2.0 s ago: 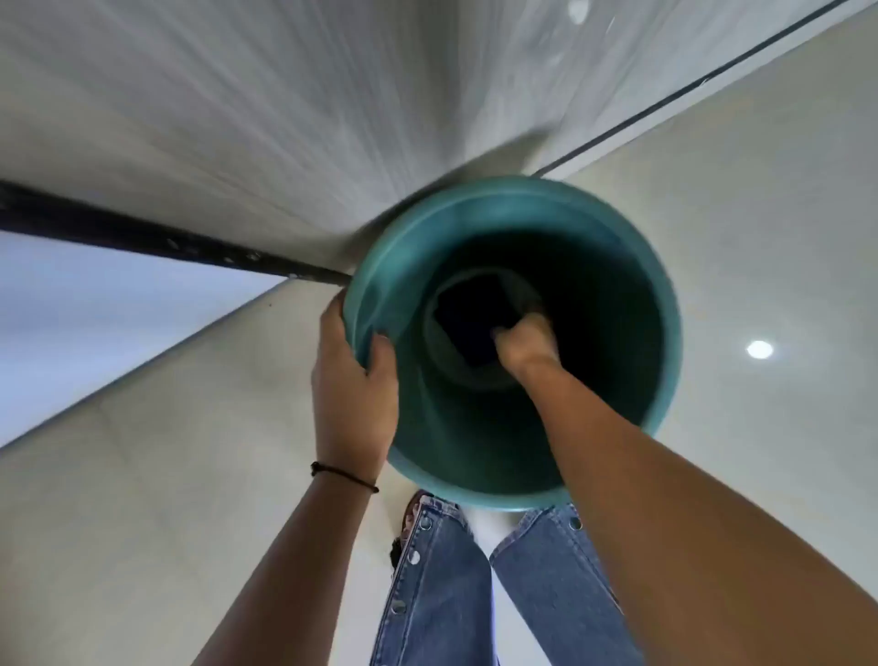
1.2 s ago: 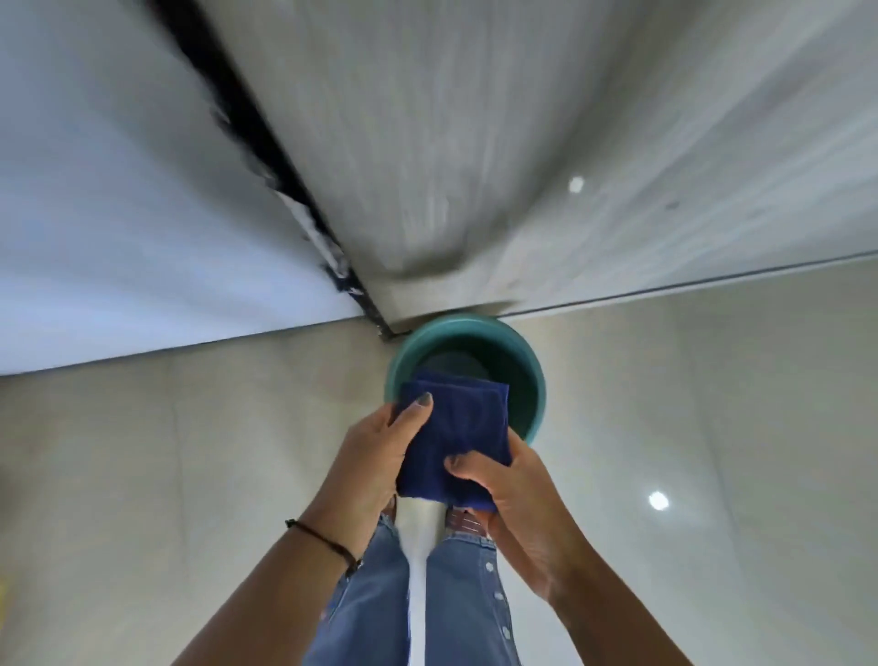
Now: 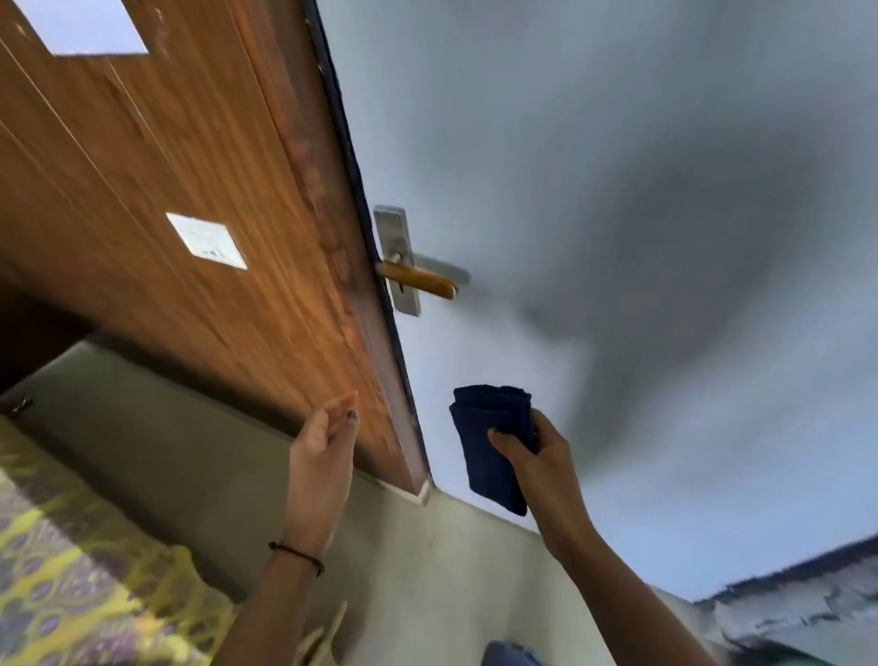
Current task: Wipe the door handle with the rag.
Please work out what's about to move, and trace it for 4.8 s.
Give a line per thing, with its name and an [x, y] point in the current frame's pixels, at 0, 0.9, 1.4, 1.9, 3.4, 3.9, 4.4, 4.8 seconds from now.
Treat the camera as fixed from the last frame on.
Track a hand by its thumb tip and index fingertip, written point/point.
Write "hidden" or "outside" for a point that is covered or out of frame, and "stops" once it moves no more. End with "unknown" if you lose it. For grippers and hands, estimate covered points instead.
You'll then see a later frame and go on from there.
dark blue rag: [492, 442] [383, 258] [413, 270] [398, 269] [437, 319] [418, 289] [441, 299] [367, 255]
left hand: [353, 410]/[357, 390] [335, 226]/[289, 173] [336, 232]/[292, 179] [339, 234]/[290, 177] [340, 241]/[294, 179] stops
right hand: [492, 434]/[493, 408] [356, 256]/[371, 247] [407, 276]/[418, 256] [398, 277]/[405, 249] [438, 314]/[461, 318] [412, 294]/[433, 277] [440, 290]/[456, 285] [350, 255]/[380, 243]

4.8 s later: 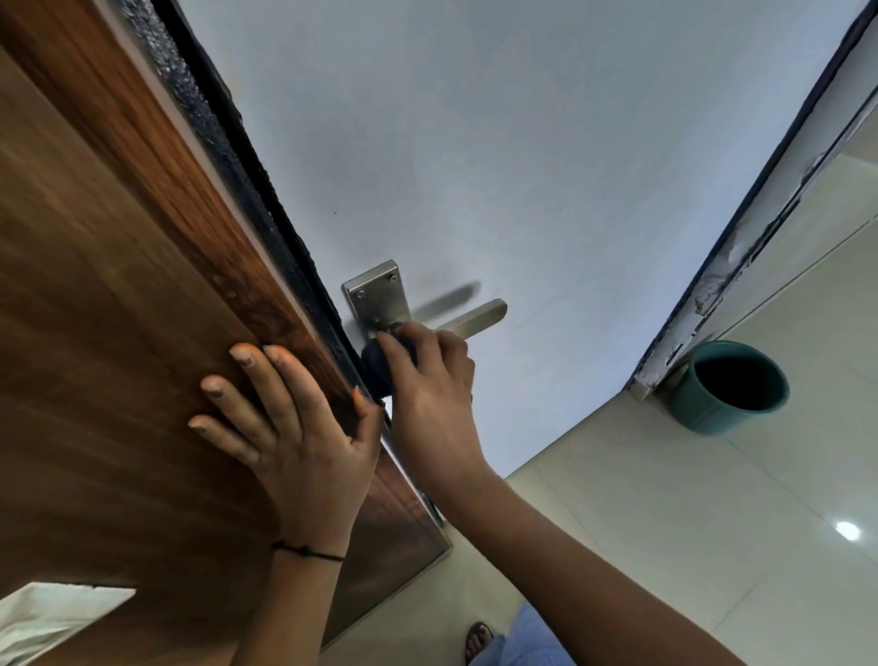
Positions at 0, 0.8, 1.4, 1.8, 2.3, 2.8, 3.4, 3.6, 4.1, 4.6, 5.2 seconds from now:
dark blue rag: [388, 363] [494, 314] [454, 374] [409, 404] [435, 398] [426, 384] [426, 375] [498, 331] [504, 358] [675, 377] outside
left hand: [348, 378]/[258, 344] [347, 379]/[259, 344] [348, 379]/[262, 346] [347, 380]/[260, 347] [346, 380]/[258, 345] [346, 379]/[258, 347] [347, 380]/[263, 346] [346, 380]/[261, 344] [341, 381]/[253, 339] [646, 357]/[609, 310] outside
right hand: [371, 381]/[382, 335] [499, 316]/[476, 300] [467, 354]/[454, 333] [413, 375]/[407, 361] [429, 378]/[422, 358] [410, 399]/[419, 365] [410, 388]/[418, 360] [483, 344]/[493, 328] [508, 342]/[512, 326] [693, 348]/[675, 336] outside

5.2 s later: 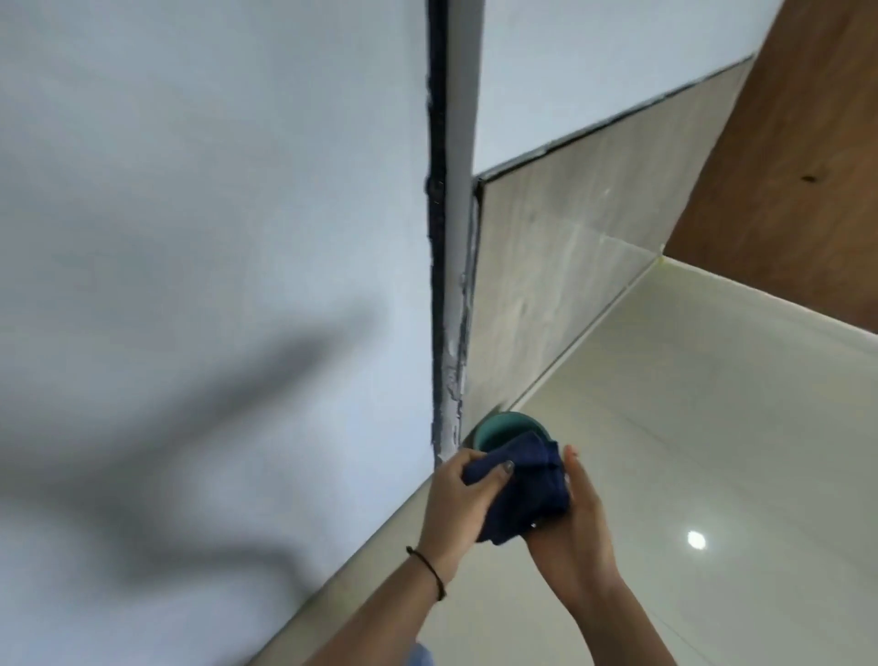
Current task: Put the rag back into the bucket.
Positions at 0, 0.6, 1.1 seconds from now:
dark blue rag: [519, 488] [550, 411] [522, 453]
left hand: [512, 470]/[504, 478] [533, 406]/[535, 408] [517, 462]/[514, 461]
right hand: [560, 447]/[517, 448] [560, 413]/[557, 409] [528, 449]/[525, 445]

